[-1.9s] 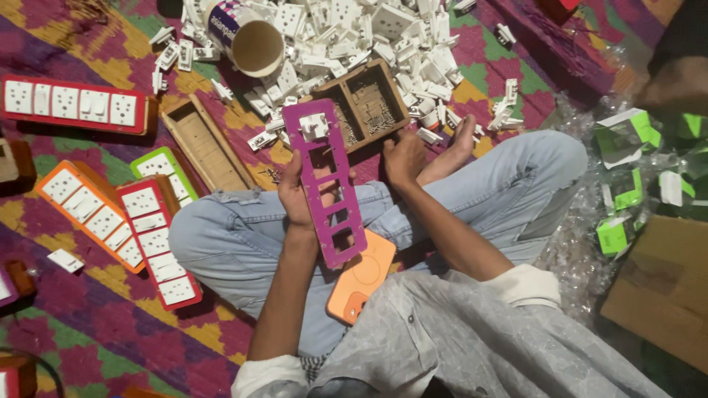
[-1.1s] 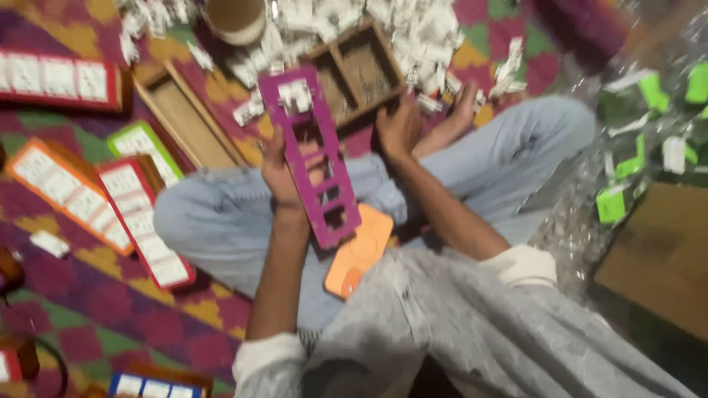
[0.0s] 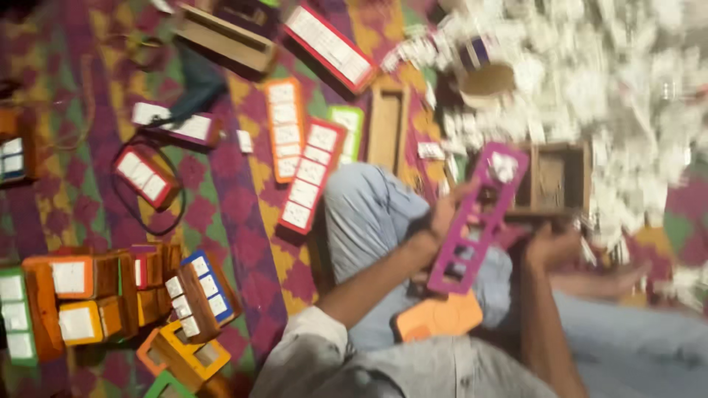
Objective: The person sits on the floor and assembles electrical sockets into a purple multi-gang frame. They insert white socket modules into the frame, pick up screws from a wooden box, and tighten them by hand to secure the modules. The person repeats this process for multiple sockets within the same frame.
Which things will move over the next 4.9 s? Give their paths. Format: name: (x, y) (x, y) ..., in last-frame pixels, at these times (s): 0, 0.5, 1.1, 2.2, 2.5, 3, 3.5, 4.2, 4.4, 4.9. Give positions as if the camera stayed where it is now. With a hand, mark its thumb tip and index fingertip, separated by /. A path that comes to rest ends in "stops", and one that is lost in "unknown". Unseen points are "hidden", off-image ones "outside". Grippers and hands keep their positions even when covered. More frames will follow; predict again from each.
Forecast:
purple multi-gang frame with socket: (478, 218) (479, 214) (467, 224) (483, 237) (484, 240) stops
left hand: (468, 181)/(490, 185) (476, 174)/(503, 183) (459, 193)/(488, 202) (475, 210)/(501, 218) (477, 212)/(502, 218) (477, 211)/(503, 216) (480, 215)/(505, 216) (483, 215)/(506, 215) (482, 216)/(506, 216) (478, 214)/(504, 224)
right hand: (545, 212)/(563, 205) (551, 215)/(559, 215) (575, 223)/(576, 222) (521, 226)/(530, 222) (526, 227)/(534, 220) (520, 222)/(528, 215) (529, 219)/(540, 215) (535, 226)/(547, 222) (533, 225)/(544, 217) (525, 224)/(536, 216)

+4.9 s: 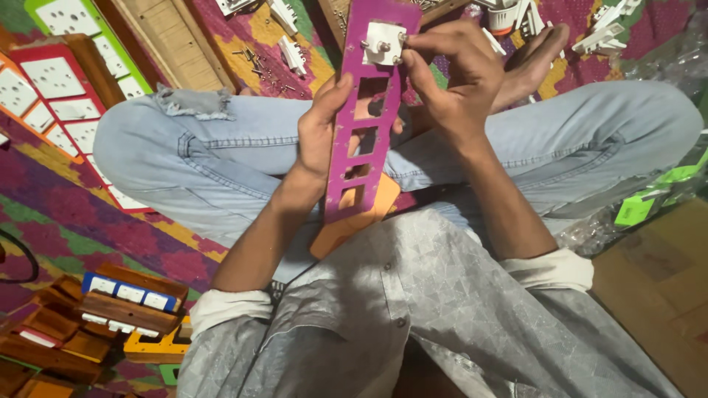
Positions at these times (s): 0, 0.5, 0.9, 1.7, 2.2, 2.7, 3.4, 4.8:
purple multi-gang frame with socket: (368, 109) (367, 111) (368, 113) (357, 106) (355, 105) (355, 107) (359, 108) (405, 70)
left hand: (342, 77)/(382, 70) (336, 77)/(383, 70) (337, 79)/(391, 68) (319, 73)/(367, 63) (316, 72)/(367, 60) (319, 73)/(370, 62) (325, 72)/(376, 62) (383, 82)/(381, 59)
right hand: (407, 54)/(416, 38) (403, 57)/(414, 39) (399, 63)/(427, 34) (389, 69)/(395, 48) (388, 74)/(404, 42) (386, 76)/(394, 45) (391, 63)/(409, 49) (423, 67)/(408, 27)

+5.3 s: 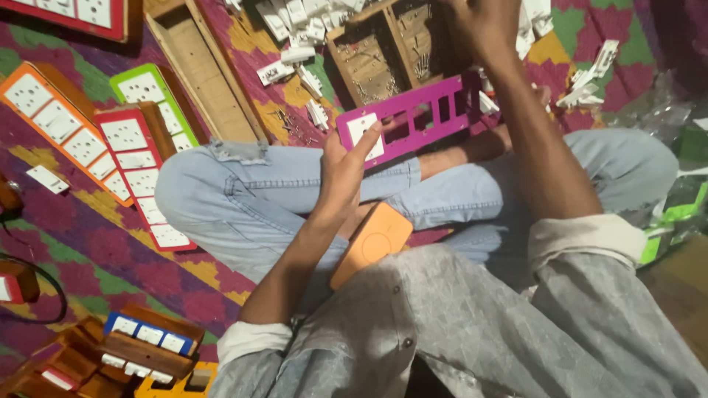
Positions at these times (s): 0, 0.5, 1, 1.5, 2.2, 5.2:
purple multi-gang frame with socket: (412, 118) (406, 110) (419, 119) (411, 107) (422, 103) (403, 85)
white rocker switch module: hidden hidden (397, 125) (383, 116) (400, 108) (364, 110)
left hand: (376, 127)/(376, 117) (368, 118)/(370, 107) (382, 128)/(376, 112) (376, 122)/(368, 108) (366, 113)/(368, 105) (367, 123)/(347, 109)
right hand: outside (443, 62)/(454, 32) (404, 121)/(398, 91) (391, 125)/(394, 105) (412, 94)/(410, 92) outside

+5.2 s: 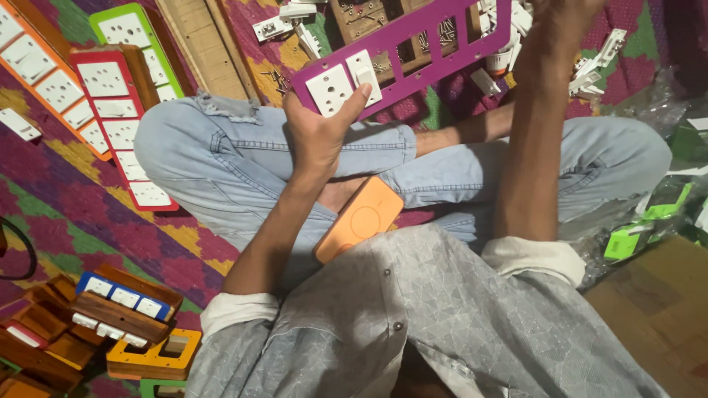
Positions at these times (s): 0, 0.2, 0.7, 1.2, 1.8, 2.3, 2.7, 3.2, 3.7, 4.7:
purple multi-gang frame with socket: (407, 53) (405, 53) (402, 57) (397, 57) (392, 52) (391, 49) (386, 44) (383, 45) (382, 45) (371, 71)
white rocker switch module: (364, 77) (367, 78) (368, 78) (367, 77) (363, 74) (367, 71) (364, 69) (359, 66) (364, 67) (382, 65)
left hand: (366, 91)/(346, 75) (369, 90)/(351, 74) (371, 93)/(350, 75) (370, 90)/(349, 64) (369, 87)/(345, 61) (368, 88)/(347, 58) (364, 84)/(344, 55) (362, 82)/(341, 56) (364, 82)/(342, 63) (387, 90)/(365, 57)
right hand: outside (505, 2)/outside (380, 74)/(381, 59) (373, 73)/(375, 60) (372, 70)/(376, 60) (376, 71)/(376, 60) (375, 66)/(372, 58) (368, 66)/(365, 54) (374, 60)/(370, 56) (397, 55)/(391, 30)

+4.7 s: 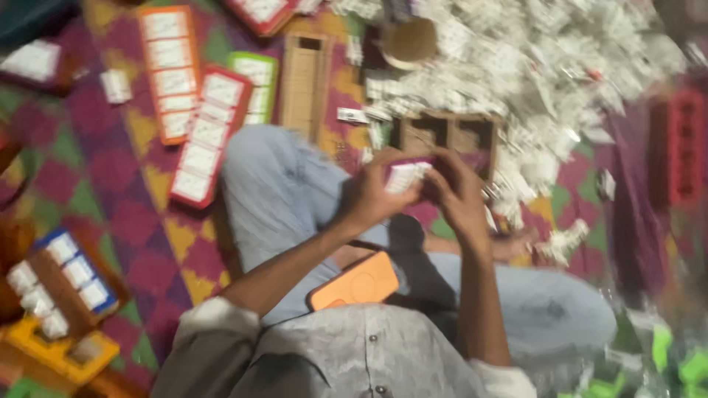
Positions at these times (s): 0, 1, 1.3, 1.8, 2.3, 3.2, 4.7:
purple multi-gang frame with socket: (412, 172) (454, 148) (453, 155) (450, 159) (451, 164) (472, 176) (481, 196)
white rocker switch module: (419, 172) (467, 155) (462, 161) (459, 164) (457, 171) (438, 170) (432, 184)
left hand: (418, 191)/(411, 162) (461, 173)/(454, 131) (456, 179)/(455, 142) (456, 182)/(452, 147) (454, 187)/(455, 153) (431, 171)/(412, 123) (419, 213)/(434, 166)
right hand: (433, 170)/(433, 153) (479, 149)/(482, 145) (475, 159)/(477, 155) (473, 160)/(474, 159) (467, 165)/(470, 161) (538, 188)/(532, 182) (554, 197)/(533, 201)

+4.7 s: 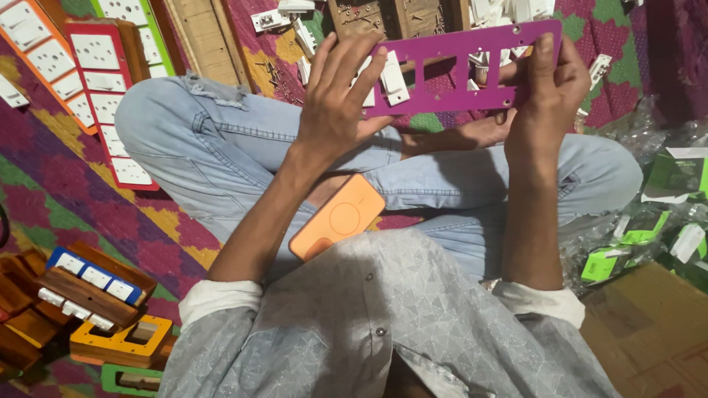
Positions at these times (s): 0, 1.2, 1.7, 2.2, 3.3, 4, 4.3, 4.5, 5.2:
purple multi-gang frame with socket: (454, 72) outside outside outside outside outside outside outside (376, 11)
white rocker switch module: (393, 77) (410, 43) (380, 20) (385, 25) (393, 42) (386, 37) (388, 39) (387, 41) (369, 64)
left hand: (391, 117)/(384, 54) (428, 74)/(404, 25) (368, 33)/(373, 11) (365, 27)/(384, 27) (369, 28)/(405, 26) (356, 28)/(369, 14) (358, 31)/(372, 15) (356, 30)/(369, 12) (333, 51)/(365, 39)
right hand: (546, 41)/(523, 55) (521, 3)/(498, 11) (382, 45)/(369, 9) (405, 49)/(399, 30) (420, 45)/(421, 32) (399, 55)/(400, 45) (399, 54)/(400, 42) (398, 53)/(400, 41) (381, 77)/(380, 50)

